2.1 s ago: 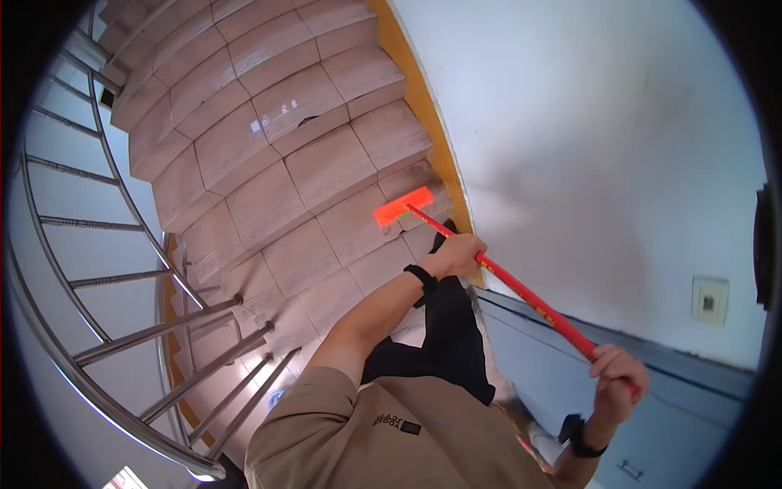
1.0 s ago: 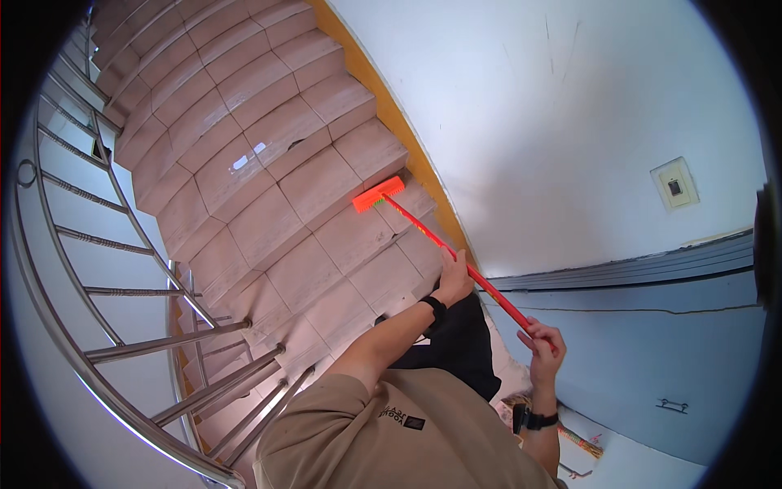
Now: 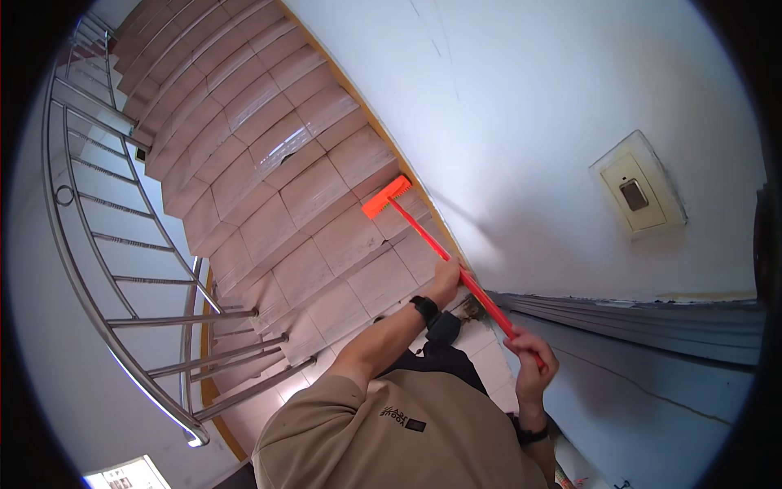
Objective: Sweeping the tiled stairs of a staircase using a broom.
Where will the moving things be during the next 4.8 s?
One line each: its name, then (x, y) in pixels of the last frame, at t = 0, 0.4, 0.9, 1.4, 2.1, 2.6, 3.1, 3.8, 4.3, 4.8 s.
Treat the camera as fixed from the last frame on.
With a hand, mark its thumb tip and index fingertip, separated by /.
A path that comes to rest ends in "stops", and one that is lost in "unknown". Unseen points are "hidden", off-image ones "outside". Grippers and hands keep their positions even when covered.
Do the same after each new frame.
red-handled broom with orange brush head: (445, 256) (447, 263) (429, 249) (424, 275) (437, 281) (431, 272) (412, 278) (388, 289) (438, 276) (409, 283)
left hand: (457, 256)/(460, 263) (446, 247)/(450, 254) (440, 237)/(441, 239) (435, 262)/(438, 267) (448, 266)/(450, 271) (440, 258)/(443, 263) (414, 257)/(416, 260) (384, 262)/(385, 265) (445, 258)/(447, 262) (408, 256)/(410, 259)
right hand: (522, 348)/(517, 344) (504, 333)/(498, 332) (486, 321)/(479, 320) (492, 353)/(487, 351) (493, 363)/(487, 363) (488, 357)/(478, 357) (483, 374)/(473, 371) (460, 366)/(449, 361) (513, 383)/(499, 381) (464, 378)/(455, 373)

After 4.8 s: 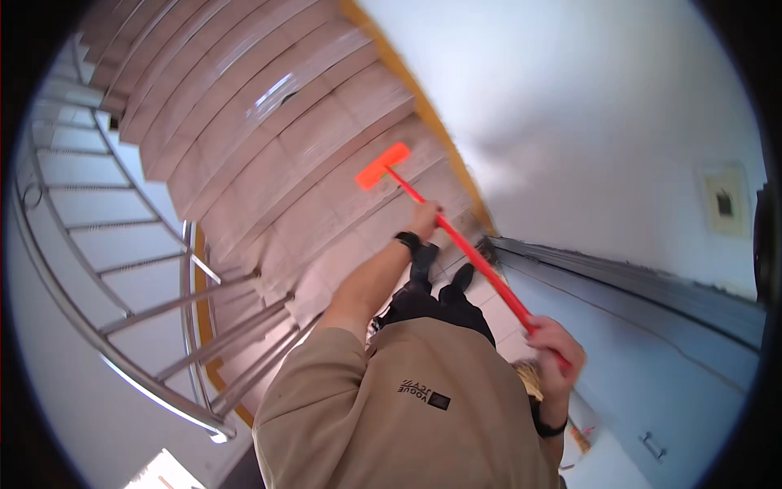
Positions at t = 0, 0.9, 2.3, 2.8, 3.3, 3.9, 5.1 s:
red-handled broom with orange brush head: (456, 237) (386, 268) (452, 311) (421, 361) (390, 386) (332, 398) (323, 406)
left hand: (437, 204)/(439, 206) (357, 242)/(359, 244) (430, 270)/(431, 272) (396, 323)/(395, 323) (381, 350)/(383, 352) (337, 392)/(337, 392) (331, 401)/(331, 404)
right hand: (545, 347)/(536, 343) (488, 327)/(477, 328) (538, 412)/(534, 409) (523, 416)/(515, 416) (477, 432)/(469, 429) (373, 451)/(363, 436) (398, 433)/(393, 422)

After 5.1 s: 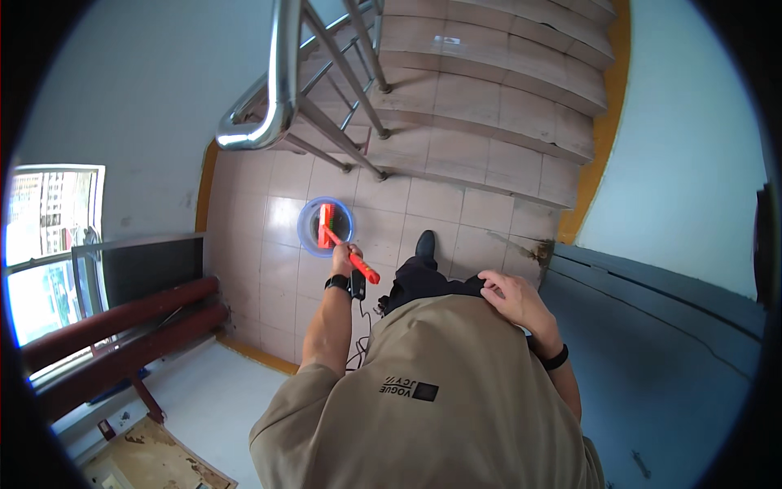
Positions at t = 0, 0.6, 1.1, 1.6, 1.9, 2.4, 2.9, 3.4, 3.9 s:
red-handled broom with orange brush head: (336, 240) (441, 252) (559, 248) (591, 248) (585, 239) (568, 261) (544, 264) (527, 252) (436, 278)
left hand: (349, 242)/(346, 244) (448, 254)/(446, 260) (562, 264)/(562, 267) (541, 248)/(539, 249) (421, 213)/(423, 218) (446, 264)/(445, 264) (417, 289)/(416, 288) (393, 302)/(395, 298) (340, 332)/(342, 332)
right hand: (488, 290)/(487, 277) (530, 331)/(530, 318) (582, 337)/(577, 321) (580, 339)/(581, 322) (570, 328)/(573, 315) (555, 356)/(564, 339) (542, 357)/(551, 339) (529, 343)/(538, 325) (501, 367)/(502, 345)

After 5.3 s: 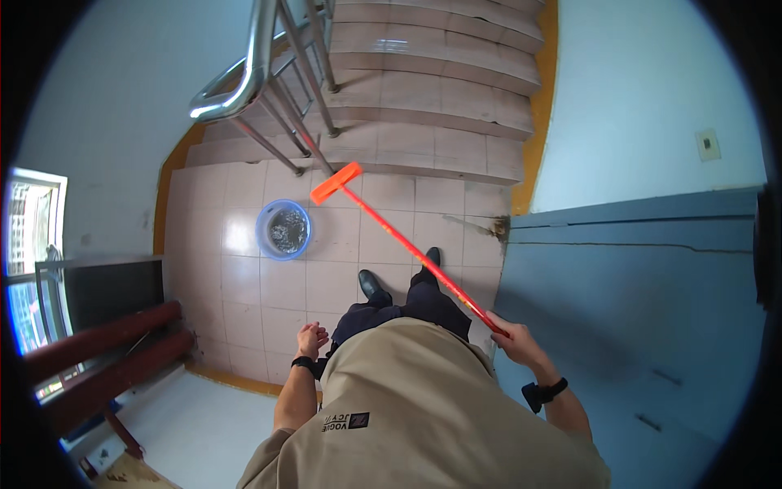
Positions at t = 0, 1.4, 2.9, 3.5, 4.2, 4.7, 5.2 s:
red-handled broom with orange brush head: (404, 242) (492, 203) (537, 217) (546, 200) (566, 149) (536, 118) (577, 110)
left hand: (316, 322)/(318, 324) (313, 310)/(315, 310) (420, 232)/(417, 233) (437, 190)/(436, 192) (505, 170)/(501, 164) (520, 137)/(517, 119) (553, 117)/(549, 115)
right hand: (493, 334)/(488, 311) (502, 277)/(507, 261) (545, 303)/(549, 286) (563, 290)/(566, 272) (588, 248)/(590, 228) (586, 179)/(582, 158) (630, 127)/(627, 125)

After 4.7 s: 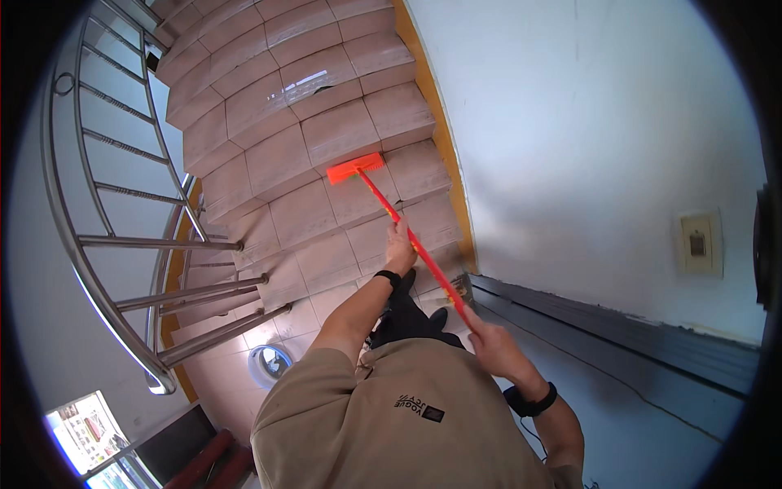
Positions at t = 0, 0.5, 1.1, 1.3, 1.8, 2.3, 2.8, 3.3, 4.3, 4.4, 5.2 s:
red-handled broom with orange brush head: (411, 235) (457, 205) (483, 170) (494, 181) (490, 179) (478, 174) (412, 181) (369, 182) (313, 140) (310, 144) (318, 197)
left hand: (416, 238)/(405, 217) (448, 189)/(443, 188) (470, 167)/(461, 171) (477, 174)/(468, 179) (475, 176)/(466, 181) (468, 171)/(459, 174) (427, 149)/(425, 152) (328, 186)/(335, 214) (234, 109)/(240, 130) (231, 116)/(237, 137) (210, 206)/(222, 228)
right hand: (472, 337)/(464, 304) (510, 288)/(510, 277) (561, 191)/(553, 203) (579, 196)/(568, 209) (583, 197)/(572, 209) (561, 209)/(551, 217) (495, 249)/(496, 205) (408, 230)/(416, 190) (385, 156)/(391, 154) (384, 156)/(389, 154) (372, 188)/(376, 187)

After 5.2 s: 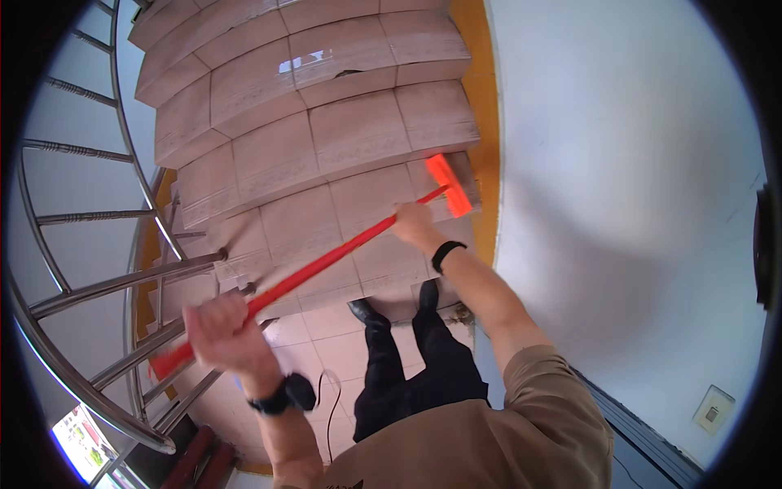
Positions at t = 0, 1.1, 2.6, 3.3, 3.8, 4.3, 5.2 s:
red-handled broom with orange brush head: (342, 251) (378, 274) (369, 315) (362, 260) (356, 229) (354, 271) (404, 338)
left hand: (189, 304)/(214, 336) (242, 371)/(276, 389) (243, 457)/(279, 469) (210, 309)/(248, 351) (203, 262)/(234, 305) (227, 340)/(263, 369) (372, 473)/(385, 480)
right hand: (399, 218)/(403, 215) (423, 226)/(427, 223) (390, 272)/(397, 264) (419, 225)/(420, 221) (418, 208)/(422, 205) (415, 223)/(420, 220) (420, 266)/(422, 260)

